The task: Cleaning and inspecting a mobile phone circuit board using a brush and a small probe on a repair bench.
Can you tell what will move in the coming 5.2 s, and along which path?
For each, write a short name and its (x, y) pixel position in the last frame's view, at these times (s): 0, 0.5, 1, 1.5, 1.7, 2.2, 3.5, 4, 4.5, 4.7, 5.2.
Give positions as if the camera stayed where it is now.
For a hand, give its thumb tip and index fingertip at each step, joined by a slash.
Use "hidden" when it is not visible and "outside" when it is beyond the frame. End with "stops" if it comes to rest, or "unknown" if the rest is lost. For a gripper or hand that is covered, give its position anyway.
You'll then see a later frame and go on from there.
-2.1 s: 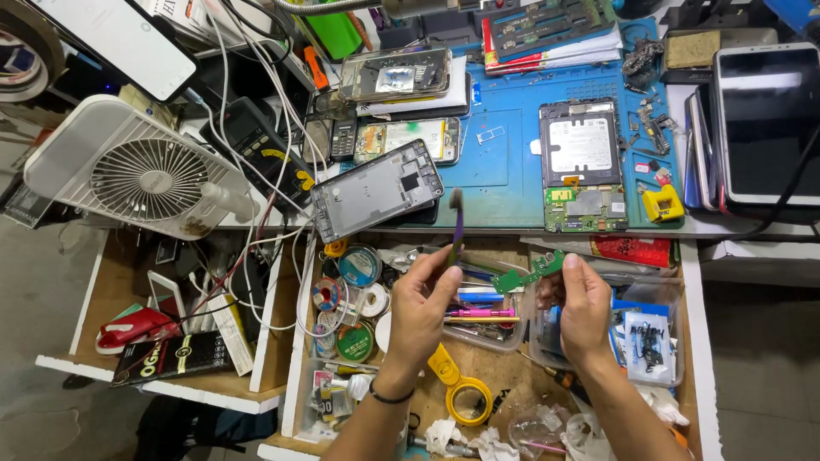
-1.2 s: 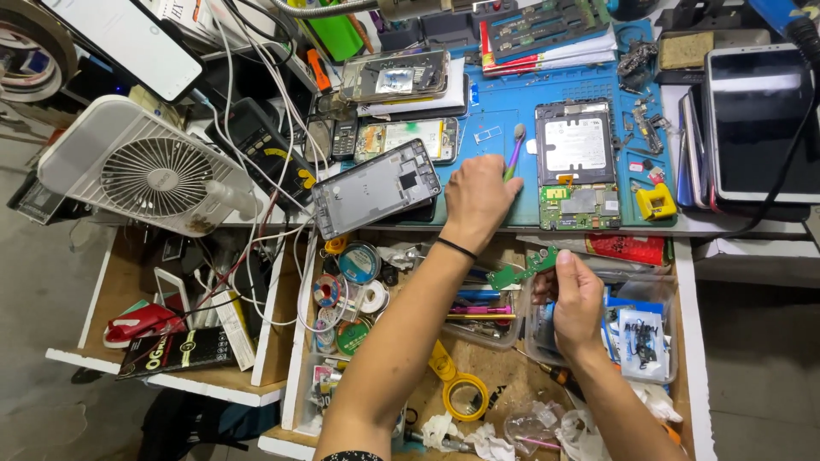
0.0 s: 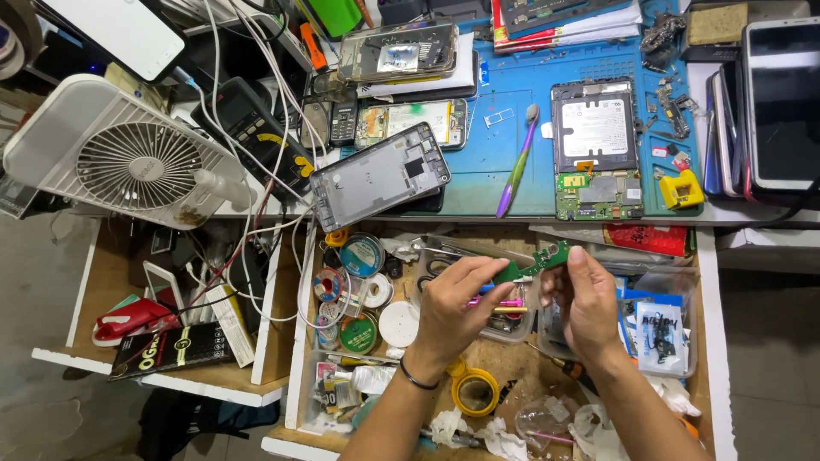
small green circuit board: (530, 265) (531, 264) (528, 264) (527, 264) (526, 265) (521, 265) (488, 238) (528, 257) (551, 251) stops
left hand: (512, 282)/(511, 262) (508, 279)/(507, 259) (507, 278)/(506, 258) (507, 278)/(506, 260) (507, 280)/(504, 260) (503, 279)/(501, 258) (465, 255)/(482, 275) (494, 270)/(496, 250) (481, 269)/(476, 235) (429, 247)/(437, 204) (525, 185)/(512, 181)
right hand: (577, 250)/(549, 263) (574, 252)/(538, 241) (570, 251)/(532, 237) (572, 251)/(532, 242) (568, 251)/(530, 241) (561, 258)/(538, 250) (560, 251)/(549, 296) (571, 262)/(511, 258) (560, 252)/(536, 249) (570, 247)/(547, 251) (565, 247)/(546, 258)

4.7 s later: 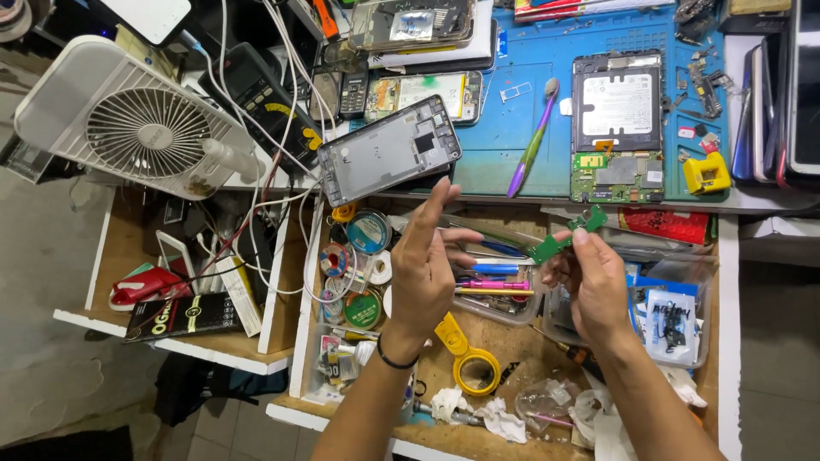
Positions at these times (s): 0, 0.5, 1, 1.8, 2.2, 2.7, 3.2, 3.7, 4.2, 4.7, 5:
purple and green toothbrush: (536, 137) (539, 136) (530, 228) (522, 227) (515, 229) (520, 233) (521, 233) (522, 233) (522, 232) (515, 236) (513, 237)
small green circuit board: (566, 236) (565, 240) (533, 256) (531, 239) (522, 237) (524, 235) (524, 234) (524, 234) (524, 233) (521, 237) (521, 240)
small translucent squeeze bottle: (231, 156) (231, 156) (231, 156) (220, 158) (234, 173) (444, 213) (446, 202) (445, 199) (442, 198) (170, 165) (224, 163)
left hand: (433, 228)/(443, 184) (538, 168)/(524, 163) (527, 256)/(525, 237) (244, 159)/(202, 150) (274, 174)/(239, 165) (462, 238)/(449, 215) (462, 223)/(444, 201) (463, 220)/(441, 196) (459, 222)/(442, 198) (186, 158)/(149, 144) (240, 162)/(216, 149)
right hand: (581, 233)/(557, 236) (576, 233)/(555, 244) (547, 251)/(526, 263) (538, 227)/(526, 247) (529, 227)/(517, 242) (534, 228)/(518, 233) (535, 227)/(517, 230) (534, 227)/(514, 229) (534, 227)/(516, 228) (531, 230)/(516, 235) (531, 233)/(515, 238)

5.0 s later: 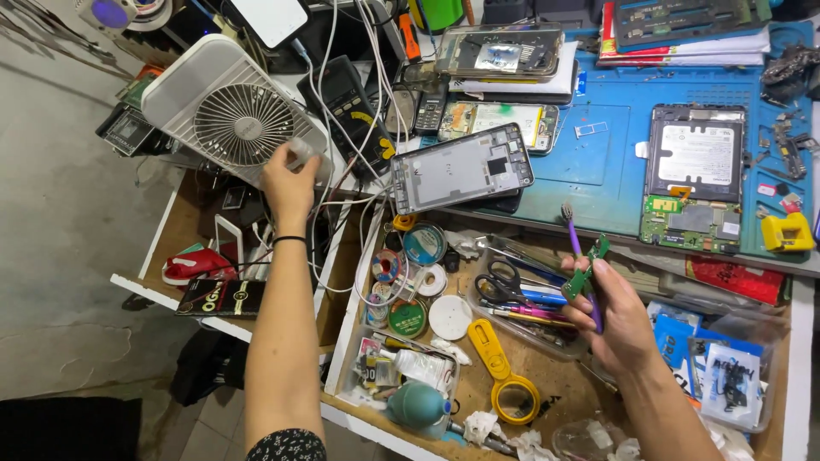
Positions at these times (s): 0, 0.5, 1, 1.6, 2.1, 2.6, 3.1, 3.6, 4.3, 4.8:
purple and green toothbrush: (582, 264) (588, 260) (584, 252) (535, 270) (546, 264) (548, 271) (553, 272) (556, 293) (535, 280) (524, 271)
small green circuit board: (586, 268) (593, 267) (595, 266) (588, 266) (596, 265) (595, 268) (594, 266) (623, 260) (619, 261) (614, 260)
left hand: (316, 156)/(297, 142) (404, 213)/(413, 202) (591, 243)/(597, 241) (568, 279)/(562, 280) (535, 278)/(554, 244) (540, 282)/(558, 264) (546, 285)/(567, 269) (544, 304)/(565, 284) (525, 287)/(546, 270) (515, 283)/(533, 267)
right hand: (597, 263)/(580, 265) (605, 260)/(587, 263) (604, 262)/(584, 267) (596, 266)/(576, 261) (602, 264)/(587, 260) (601, 267)/(587, 262) (600, 268)/(586, 266) (626, 261)/(604, 252) stops

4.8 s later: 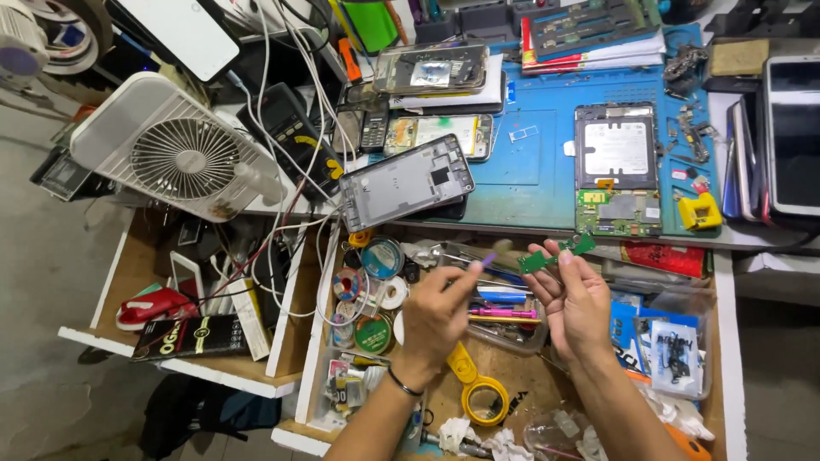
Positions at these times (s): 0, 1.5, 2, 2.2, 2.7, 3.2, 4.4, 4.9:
purple and green toothbrush: (473, 273) (469, 265) (475, 271) (511, 296) (485, 272) (502, 276) (475, 211) (478, 262)
small green circuit board: (556, 254) (560, 255) (561, 255) (556, 250) (556, 254) (558, 254) (511, 254) (523, 248)
left hand: (466, 286)/(481, 268) (465, 281)/(478, 259) (469, 285)/(477, 263) (491, 305)/(519, 286) (483, 292)/(504, 272) (493, 290)/(511, 270) (507, 224)/(499, 230) (473, 272)/(489, 255)
right hand: (564, 255)/(550, 243) (571, 260)/(554, 246) (569, 259)/(551, 246) (565, 256)/(546, 242) (566, 260)/(549, 243) (565, 258)/(548, 242) (525, 269)/(507, 272) (537, 268)/(517, 256)

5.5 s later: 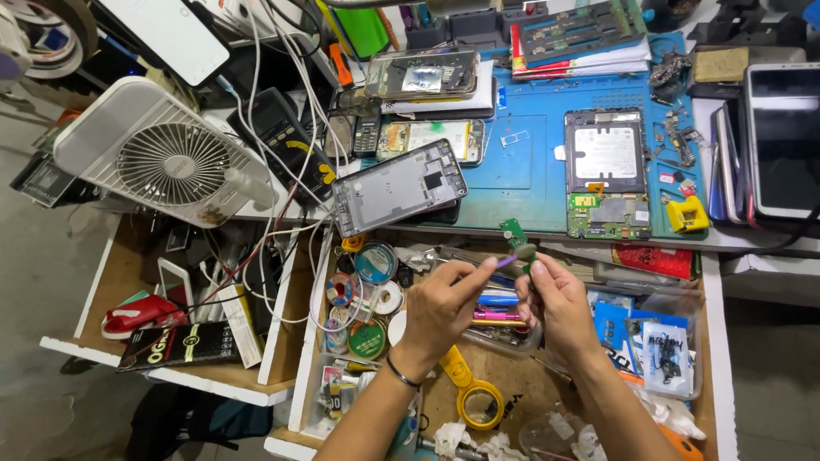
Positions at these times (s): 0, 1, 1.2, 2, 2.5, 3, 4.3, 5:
purple and green toothbrush: (487, 269) (483, 266) (486, 265) (480, 258) (483, 261) (503, 277) (485, 259) (502, 274)
left hand: (481, 280)/(495, 263) (472, 277)/(484, 259) (479, 279)/(493, 260) (474, 271)/(490, 252) (474, 276)/(491, 258) (492, 289)/(510, 272) (476, 271)/(494, 253) (489, 286)/(510, 269)

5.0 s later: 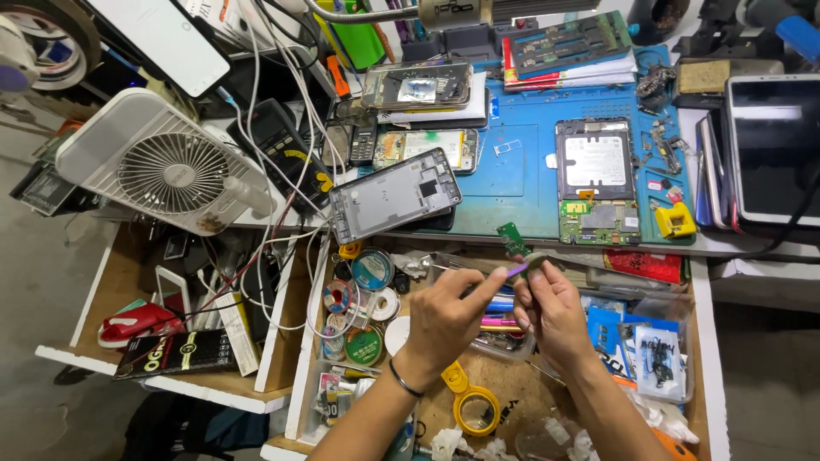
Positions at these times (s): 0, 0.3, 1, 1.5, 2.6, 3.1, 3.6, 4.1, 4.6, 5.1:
purple and green toothbrush: (496, 279) (456, 243) (439, 257) (472, 281) (466, 243) (442, 248) (484, 272) (482, 274) (493, 281) (456, 248)
small green circuit board: (518, 246) (511, 254) (494, 256) (530, 266) (496, 282) (505, 266) (534, 261) (533, 262) (533, 261) (517, 275)
left hand: (483, 291)/(503, 274) (458, 251)/(457, 232) (472, 273)/(468, 278) (470, 287)/(482, 278) (489, 258)/(484, 265) (477, 248)/(478, 258) (484, 284)/(495, 270) (480, 288)/(489, 273) (491, 294)/(500, 278) (476, 261)/(474, 261)
right hand: (533, 270)/(515, 252) (529, 273)/(508, 257) (541, 265)/(531, 245) (524, 270)/(505, 282) (491, 298)/(483, 319) (530, 290)/(484, 265) (543, 270)/(515, 246) (545, 270)/(513, 247) (546, 271)/(515, 247) (532, 281)/(497, 268)

